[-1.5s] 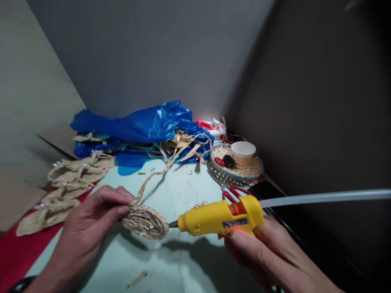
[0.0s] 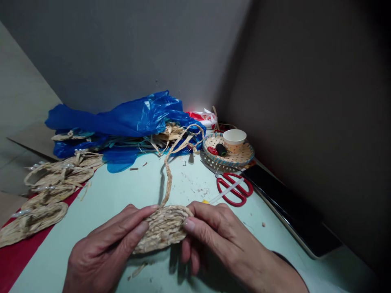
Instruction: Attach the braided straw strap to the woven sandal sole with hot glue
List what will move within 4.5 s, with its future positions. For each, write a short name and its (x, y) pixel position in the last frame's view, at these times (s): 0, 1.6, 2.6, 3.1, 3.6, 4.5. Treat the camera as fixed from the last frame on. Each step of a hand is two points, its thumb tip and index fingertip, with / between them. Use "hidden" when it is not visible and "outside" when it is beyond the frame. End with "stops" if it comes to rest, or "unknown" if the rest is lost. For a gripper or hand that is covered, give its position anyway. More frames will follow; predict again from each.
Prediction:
woven straw sole with braided tail: (162, 228) (167, 242) (173, 248) (171, 246) (171, 226) (171, 243)
left hand: (141, 220)/(151, 207) (136, 238)/(155, 219) unknown
right hand: (180, 215)/(188, 255) (180, 229)/(196, 259) (181, 241)/(204, 254) (180, 233)/(193, 260) (193, 200)/(197, 223) (194, 208)/(193, 232)

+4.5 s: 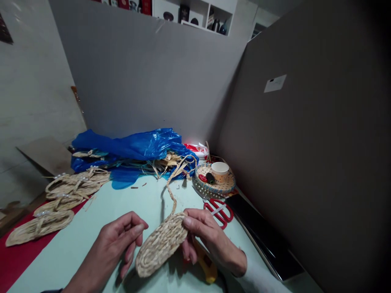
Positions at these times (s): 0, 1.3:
woven straw sole with braided tail: (162, 243) (170, 219)
left hand: (148, 220)/(143, 237) (125, 212)/(123, 217)
right hand: (181, 217)/(179, 239) (189, 203)/(186, 223)

